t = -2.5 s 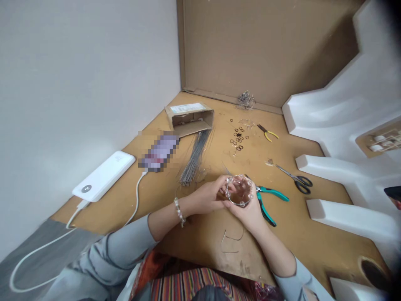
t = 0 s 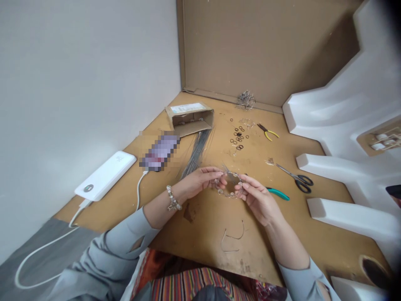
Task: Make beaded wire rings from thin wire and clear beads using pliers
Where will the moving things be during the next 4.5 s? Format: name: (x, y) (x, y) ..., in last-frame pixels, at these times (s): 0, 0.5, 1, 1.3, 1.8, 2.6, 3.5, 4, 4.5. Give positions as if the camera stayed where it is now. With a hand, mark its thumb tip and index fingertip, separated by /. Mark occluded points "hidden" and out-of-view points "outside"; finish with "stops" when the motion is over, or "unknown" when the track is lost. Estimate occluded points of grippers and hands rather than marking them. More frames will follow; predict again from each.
beaded wire ring: (228, 184) (229, 184) (226, 181) (227, 183) (227, 185) (227, 187) (232, 192) (232, 190) (225, 198)
left hand: (221, 174)/(224, 177) (222, 174)/(226, 175) (219, 169)/(223, 172) (220, 171)/(224, 171) (234, 201)/(232, 170) (225, 174)/(235, 184) (234, 203)/(238, 173) (227, 178)/(227, 183) (222, 180)/(213, 189)
right hand: (243, 185)/(239, 177) (245, 183)/(241, 177) (243, 183)/(239, 176) (243, 183)/(238, 178) (241, 185)/(237, 181) (235, 189)/(236, 181) (242, 183)/(232, 182) (245, 182)/(235, 182) (232, 189)/(230, 185)

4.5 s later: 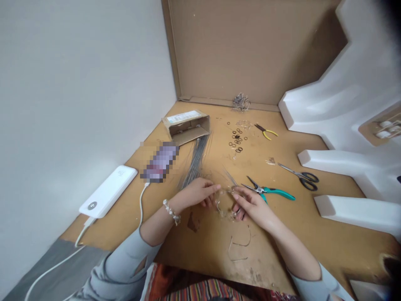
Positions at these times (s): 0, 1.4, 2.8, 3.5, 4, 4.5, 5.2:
beaded wire ring: (227, 204) (234, 205) (228, 201) (226, 203) (222, 196) (226, 199) (227, 193)
left hand: (223, 185)/(215, 196) (219, 180)/(222, 180) (224, 190)/(226, 191) (222, 180)/(221, 191) (216, 175)/(216, 187) (223, 183)/(226, 191) (218, 177)/(224, 184)
right hand: (233, 194)/(231, 189) (223, 211)/(223, 185) (236, 196)/(232, 195) (237, 192)/(234, 196) (238, 193)/(229, 192) (237, 195)/(233, 191) (240, 191)/(237, 192)

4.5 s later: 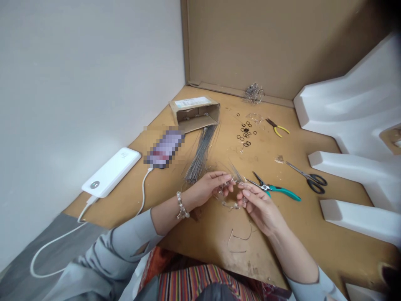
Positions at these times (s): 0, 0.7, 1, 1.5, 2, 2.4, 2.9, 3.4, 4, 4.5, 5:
short thin wire piece: hidden hidden hidden hidden hidden hidden (233, 159) (227, 171) (220, 167) (223, 168) (222, 165)
left hand: (231, 176)/(233, 185) (226, 170)/(231, 178) (227, 170)/(230, 178) (216, 161)/(217, 158) (213, 158)/(215, 158) (208, 155)/(212, 154) (210, 156)/(213, 155) (225, 178)/(224, 179) (217, 167)/(222, 168) stops
right hand: (245, 190)/(240, 186) (248, 186)/(244, 188) (249, 185)/(244, 179) (254, 184)/(252, 179) (246, 175)/(245, 176) (241, 176)/(242, 171) (240, 170)/(239, 170) (235, 176)/(230, 176) (221, 221)/(223, 187) (225, 213)/(222, 186) (241, 197)/(245, 174)

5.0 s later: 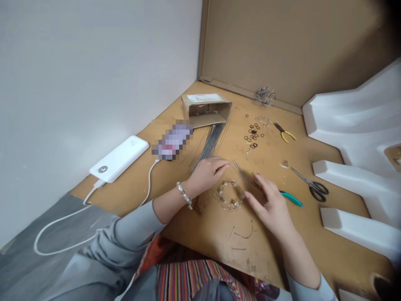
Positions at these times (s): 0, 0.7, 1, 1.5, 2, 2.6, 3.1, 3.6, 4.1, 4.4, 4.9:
teal-handled needle-nose pliers: (283, 195) (283, 195) (283, 195) (283, 195) (283, 195) (283, 195) (283, 195) (272, 194) (274, 195) (278, 192) (274, 192)
short thin wire piece: (231, 163) (237, 183) (239, 179) (236, 174) (237, 177) (237, 175) (237, 178) (236, 180) (236, 180) (236, 182) (235, 185)
left hand: (228, 167)/(231, 167) (234, 186)/(229, 187) (233, 183)/(229, 186) (233, 175)/(231, 178) (238, 178)/(235, 180) (239, 173)/(233, 175) (240, 180)/(235, 181) (237, 177)/(232, 179) (238, 179)/(233, 181) (237, 183)/(234, 184) (236, 184)/(233, 185)
right hand: (247, 196)/(252, 175) (242, 188)/(238, 186) (242, 183)/(243, 189) (239, 178)/(237, 183) (239, 181)/(237, 181) (237, 177)/(237, 179) (235, 182)/(236, 173) (275, 215)/(278, 187) (280, 207)/(280, 194) (283, 194)/(283, 182) (285, 190)/(279, 181)

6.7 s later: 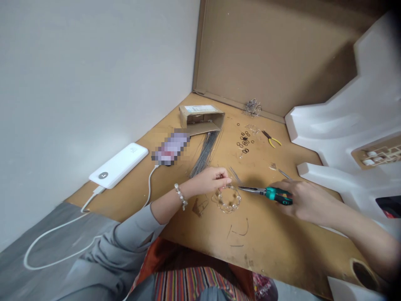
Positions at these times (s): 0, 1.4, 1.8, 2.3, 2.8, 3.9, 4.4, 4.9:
teal-handled needle-nose pliers: (268, 192) (302, 177) (296, 163) (284, 162) (258, 177) (257, 173) (265, 181) (259, 181)
short thin wire piece: (233, 185) hidden hidden (257, 165) (245, 184) (242, 183) (236, 173) (230, 174)
left hand: (231, 182)/(227, 185) (246, 164)/(246, 165) (245, 163)/(244, 163) (250, 170)/(251, 168) (245, 188)/(242, 186) (241, 184)/(231, 188) (236, 173)/(227, 178) (231, 169)/(222, 174)
right hand: (284, 200)/(273, 193) (303, 189)/(301, 180) (290, 175)/(293, 173) (269, 170)/(272, 163) (245, 187)/(246, 181) (247, 188)/(246, 181) (257, 185)/(258, 178) (265, 178)/(262, 171)

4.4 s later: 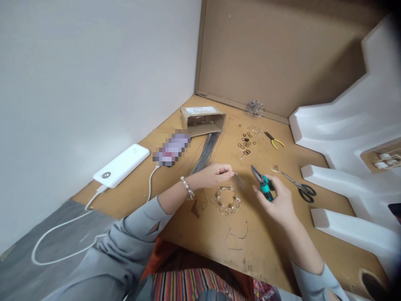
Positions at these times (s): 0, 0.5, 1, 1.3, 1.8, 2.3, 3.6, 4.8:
teal-handled needle-nose pliers: (264, 183) (259, 182) (258, 182) (258, 181) (257, 182) (259, 192) (256, 185) (266, 188)
left hand: (235, 174)/(225, 179) (230, 170)/(221, 175) (230, 171)/(222, 177) (229, 173)/(222, 177) (230, 171)/(222, 177) (234, 175)/(226, 182) (230, 172)/(224, 180) (235, 179)/(233, 182)
right hand: (256, 187)/(258, 180) (264, 180)/(261, 173) (265, 179)/(261, 172) (265, 178)/(260, 172) (265, 185)/(261, 177) (266, 199)/(265, 200) (267, 189)/(260, 175) (263, 187)/(263, 182)

